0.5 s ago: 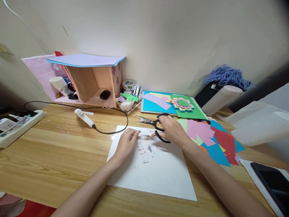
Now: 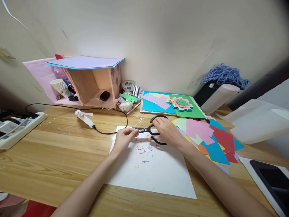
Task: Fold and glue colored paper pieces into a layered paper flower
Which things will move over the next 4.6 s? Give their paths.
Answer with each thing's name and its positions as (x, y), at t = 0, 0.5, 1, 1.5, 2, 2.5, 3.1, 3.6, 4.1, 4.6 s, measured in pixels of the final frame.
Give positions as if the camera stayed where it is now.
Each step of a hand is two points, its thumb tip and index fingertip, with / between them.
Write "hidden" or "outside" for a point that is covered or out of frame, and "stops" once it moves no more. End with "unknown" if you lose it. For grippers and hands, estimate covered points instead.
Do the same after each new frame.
black-handled scissors: (150, 130) (159, 125) (161, 123) (162, 121) (162, 122) (158, 122) (158, 126) (145, 139) (144, 142) (144, 143)
small lilac paper piece: (150, 148) (150, 148) (150, 148) (149, 147) (149, 144) (142, 129) (147, 132) (136, 127) stops
tiny lilac paper scrap: (137, 131) (132, 126) hidden hidden hidden hidden hidden hidden hidden hidden
left hand: (138, 130)/(138, 134) (133, 124)/(133, 125) (124, 94)/(124, 95) (150, 141)/(149, 140) (152, 143)/(149, 143) (143, 130)/(142, 129) (148, 134)/(144, 136) (137, 127)/(135, 131) (136, 127)/(133, 133) (135, 128)/(132, 134)
right hand: (151, 135)/(153, 126) (159, 129)/(163, 122) (164, 125)/(167, 122) (166, 124)/(169, 121) (164, 125)/(168, 121) (157, 126)/(160, 128) (148, 133)/(153, 133) (148, 135)/(142, 150) (145, 141)/(144, 155) (144, 145)/(145, 156)

